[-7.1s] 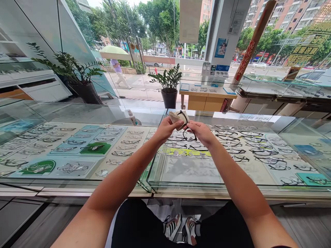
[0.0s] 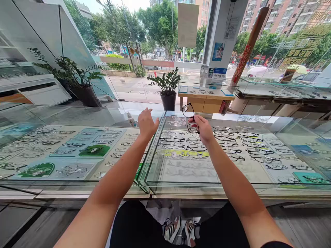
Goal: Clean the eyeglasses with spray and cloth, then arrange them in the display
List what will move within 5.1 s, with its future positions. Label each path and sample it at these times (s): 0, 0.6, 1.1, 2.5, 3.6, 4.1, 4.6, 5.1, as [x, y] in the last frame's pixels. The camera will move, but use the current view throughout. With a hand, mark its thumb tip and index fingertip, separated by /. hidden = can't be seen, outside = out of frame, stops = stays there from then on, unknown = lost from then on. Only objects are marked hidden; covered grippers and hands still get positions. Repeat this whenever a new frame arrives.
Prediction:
black-framed eyeglasses: [191, 118] [184, 127] [181, 121] [184, 76] [190, 76] [190, 72] [189, 72] [191, 74]
left hand: [159, 119]/[153, 110] [181, 129]/[178, 112] [177, 123]/[168, 109] [182, 88]/[157, 65] [184, 87]/[167, 63] [179, 84]/[165, 61] [180, 85]/[164, 59] [182, 87]/[165, 59]
right hand: [192, 115]/[190, 121] [183, 125]/[185, 133] [206, 110]/[204, 116] [196, 94]/[207, 70] [205, 90]/[209, 73] [200, 87]/[212, 71] [199, 88]/[212, 68] [203, 89]/[213, 65]

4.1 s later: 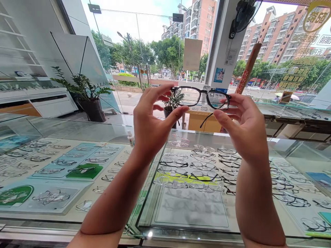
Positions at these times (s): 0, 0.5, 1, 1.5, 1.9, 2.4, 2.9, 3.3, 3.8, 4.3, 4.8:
black-framed eyeglasses: [202, 98] [201, 97] [203, 98] [199, 99] [197, 99] [198, 99] [199, 100] [200, 100] [193, 97] [195, 99] [196, 100]
left hand: [191, 110]/[177, 87] [192, 110]/[176, 84] [192, 111]/[177, 84] [193, 110]/[174, 84] [192, 109]/[174, 84] [193, 109]/[172, 83] [195, 111]/[171, 86] [197, 115]/[172, 87] [188, 107]/[163, 78] [189, 116]/[164, 80] [189, 117]/[169, 80]
right hand: [212, 113]/[224, 96] [211, 113]/[225, 94] [214, 113]/[225, 91] [211, 113]/[222, 91] [211, 113]/[220, 91] [213, 114]/[220, 90] [213, 114]/[220, 88] [212, 115]/[218, 91] [222, 106]/[220, 92] [233, 102]/[224, 98] [230, 100]/[225, 100]

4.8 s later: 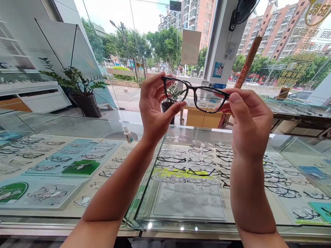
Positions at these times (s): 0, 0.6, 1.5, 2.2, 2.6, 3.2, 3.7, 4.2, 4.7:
black-framed eyeglasses: [193, 94] [201, 101] [204, 114] [207, 107] [194, 102] [187, 136] [179, 143] [180, 144] [177, 145]
left hand: [186, 112]/[165, 73] [192, 119]/[180, 82] [202, 129]/[193, 91] [196, 105]/[188, 100] [203, 112]/[193, 113] [176, 135]/[174, 135] [172, 146]/[172, 144] [176, 147]/[174, 145] [181, 141]/[178, 138]
right hand: [229, 94]/[224, 94] [229, 98]/[225, 96] [208, 114]/[205, 116] [208, 105]/[208, 110] [196, 110]/[192, 111] [197, 113]/[207, 130] [195, 116]/[206, 131] [194, 116]/[205, 132] [190, 116]/[203, 135]

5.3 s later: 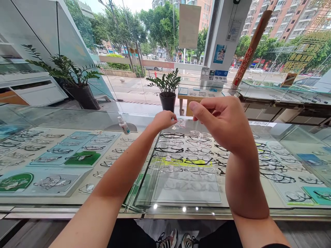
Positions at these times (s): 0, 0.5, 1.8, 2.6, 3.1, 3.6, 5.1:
clear pink-framed eyeglasses: [178, 125] [185, 96] [187, 90] [184, 89] [187, 91] [165, 79] [180, 90]
left hand: [177, 122]/[175, 122] [194, 97]/[184, 102] [194, 96]/[184, 100] [194, 95]/[182, 101] [199, 99]/[187, 103] [178, 82]/[170, 89] [195, 100]/[182, 102]
right hand: [185, 104]/[199, 125] [193, 103]/[198, 111] [203, 100]/[203, 103] [202, 94]/[209, 70] [204, 97]/[214, 68] [206, 104]/[205, 80] [185, 103]/[186, 102]

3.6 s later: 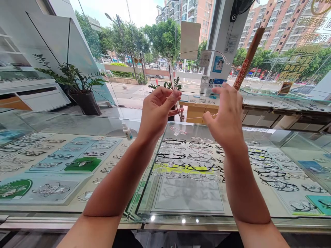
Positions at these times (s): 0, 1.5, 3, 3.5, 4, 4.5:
clear pink-framed eyeglasses: [176, 92] [190, 102] [196, 108] [196, 109] [191, 112] [199, 129]
left hand: [183, 92]/[175, 98] [199, 109]/[186, 109] [193, 120]/[185, 127] [190, 124]/[175, 129] [139, 97]/[137, 103] [119, 123]/[120, 128]
right hand: [208, 111]/[207, 89] [190, 111]/[190, 110] [190, 121]/[185, 117] [189, 122]/[185, 117] [186, 122]/[184, 119] [194, 134]/[194, 131]

